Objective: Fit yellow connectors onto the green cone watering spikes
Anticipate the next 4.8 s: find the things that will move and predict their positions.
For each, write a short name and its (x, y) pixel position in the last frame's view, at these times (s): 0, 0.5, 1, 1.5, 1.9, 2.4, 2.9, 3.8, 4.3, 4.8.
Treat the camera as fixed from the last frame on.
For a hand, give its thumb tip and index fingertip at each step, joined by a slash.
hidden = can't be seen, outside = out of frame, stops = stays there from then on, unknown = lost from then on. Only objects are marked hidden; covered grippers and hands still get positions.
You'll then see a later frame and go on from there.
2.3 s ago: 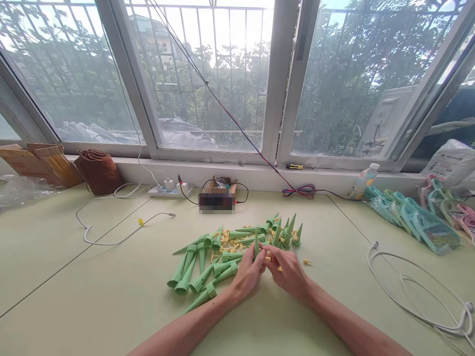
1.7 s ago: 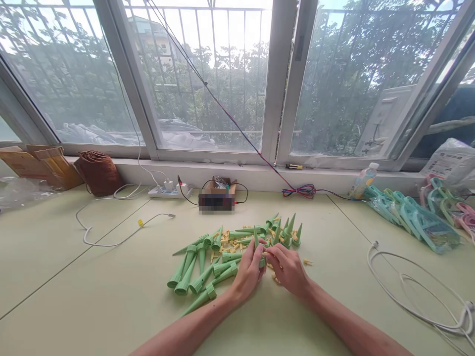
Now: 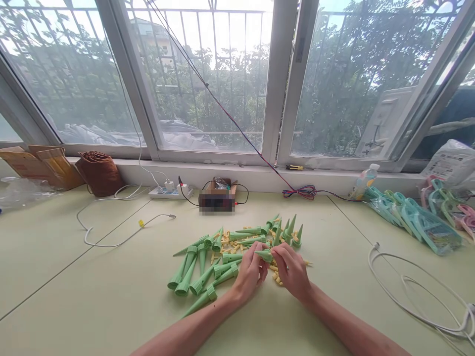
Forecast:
green cone watering spike: (264, 255) (266, 256) (271, 268) (267, 261) (266, 253) (263, 253) (262, 259) (266, 248) stops
left hand: (263, 244)/(269, 254) (265, 246)/(268, 249) (267, 252)/(266, 249) (266, 254)/(268, 255) (259, 248)/(262, 246) (259, 244)/(266, 275) (261, 245)/(269, 272) (268, 253)/(273, 252) stops

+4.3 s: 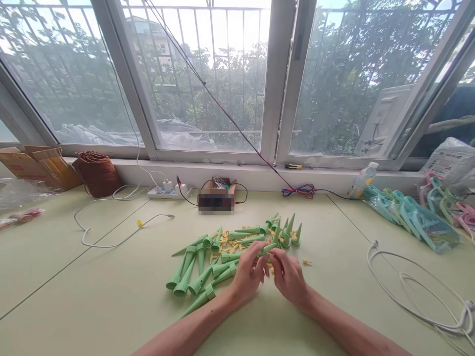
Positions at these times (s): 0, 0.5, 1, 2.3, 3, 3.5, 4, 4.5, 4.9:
green cone watering spike: (268, 249) (267, 250) (265, 250) (268, 254) (266, 255) (267, 252) (263, 253) (260, 258) (264, 253)
left hand: (266, 256)/(273, 249) (268, 255)/(272, 250) (260, 243)/(264, 243) (267, 251)/(264, 247) (265, 252)/(265, 251) (266, 256)/(266, 253) (256, 246)/(260, 266) (258, 244)/(265, 272) (263, 248)/(266, 268)
right hand: (274, 257)/(268, 256) (275, 255)/(270, 255) (275, 253)/(269, 252) (275, 247)/(270, 251) (273, 250)/(269, 256) stops

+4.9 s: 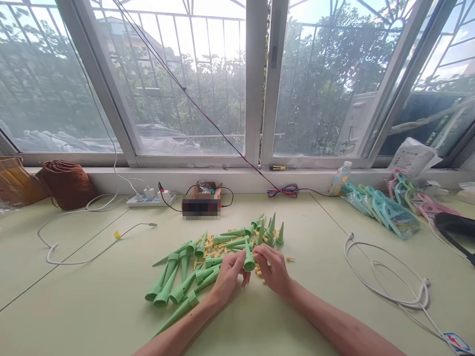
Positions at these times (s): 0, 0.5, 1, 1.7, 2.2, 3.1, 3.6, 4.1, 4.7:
left hand: (247, 251)/(251, 270) (255, 259)/(257, 258) (249, 258)/(257, 252) (250, 252)/(255, 251) (251, 256)/(256, 243) (251, 267)/(254, 241) (248, 271)/(254, 247) (246, 264)/(252, 247) (253, 265)/(251, 252)
right hand: (258, 254)/(254, 261) (259, 251)/(257, 260) (258, 250)/(258, 258) (255, 251)/(257, 262) (255, 253)/(262, 265) (253, 261)/(262, 274) (252, 265)/(257, 277) (249, 259)/(251, 266) (253, 255)/(253, 265)

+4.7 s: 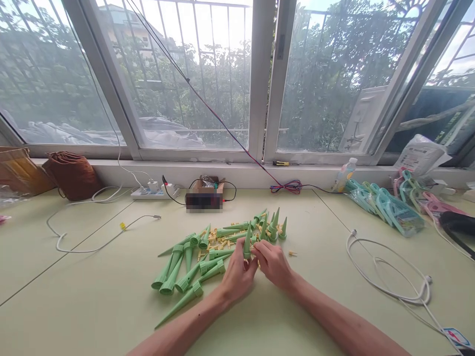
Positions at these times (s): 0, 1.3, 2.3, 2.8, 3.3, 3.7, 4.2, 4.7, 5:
yellow connector: (252, 255) hidden (249, 258) (247, 248) (249, 246) stops
small yellow valve piece: (292, 254) (292, 254) (292, 254) (287, 220) (276, 231) (268, 240) (257, 251) (257, 246) (258, 246)
left hand: (256, 258)/(253, 245) (257, 266)/(256, 257) (262, 259)/(259, 256) (255, 245)/(251, 249) (245, 237)/(250, 247) (250, 240)/(249, 248) stops
right hand: (255, 249)/(255, 258) (255, 251)/(259, 267) (256, 255)/(255, 260) (283, 226)/(287, 241) (289, 250)/(290, 254) (283, 249)/(284, 259) (260, 250)/(260, 256) (262, 247)/(257, 248) (263, 245)/(259, 247)

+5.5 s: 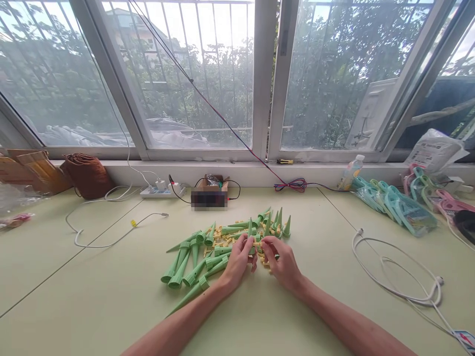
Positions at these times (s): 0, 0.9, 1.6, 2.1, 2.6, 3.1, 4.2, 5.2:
right hand: (264, 244)/(261, 246) (260, 247)/(258, 247) (259, 249)/(258, 247) (260, 249)/(259, 247) (260, 249)/(259, 248) (260, 248)/(258, 249) (260, 248)/(259, 254) (261, 248)/(261, 258)

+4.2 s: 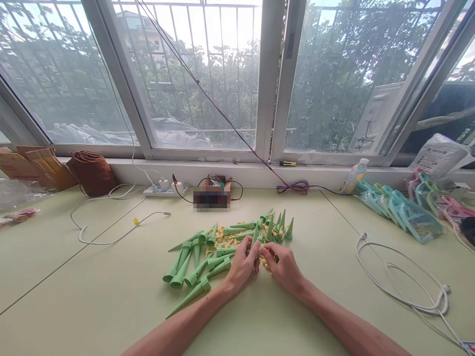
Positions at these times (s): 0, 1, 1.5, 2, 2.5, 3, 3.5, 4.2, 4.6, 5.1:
green cone watering spike: (255, 238) (256, 238) (257, 237) (257, 238) (258, 237) (257, 236) (262, 243) (279, 243) (298, 231) (290, 231)
left hand: (261, 242)/(258, 250) (262, 243)/(259, 250) (261, 242)/(258, 250) (261, 241)/(258, 250) (261, 241)/(258, 250) (261, 242)/(260, 247) (261, 242)/(263, 253) (262, 242)/(262, 246) (269, 251)/(264, 262) (270, 256)/(265, 274)
right hand: (263, 249)/(261, 256) (263, 249)/(263, 259) (263, 249)/(263, 260) (262, 250)/(262, 258) (264, 249)/(264, 262) (264, 248)/(266, 261) (270, 243)/(265, 242) (285, 238)/(284, 244) (296, 228)/(299, 238) (290, 232)/(297, 240)

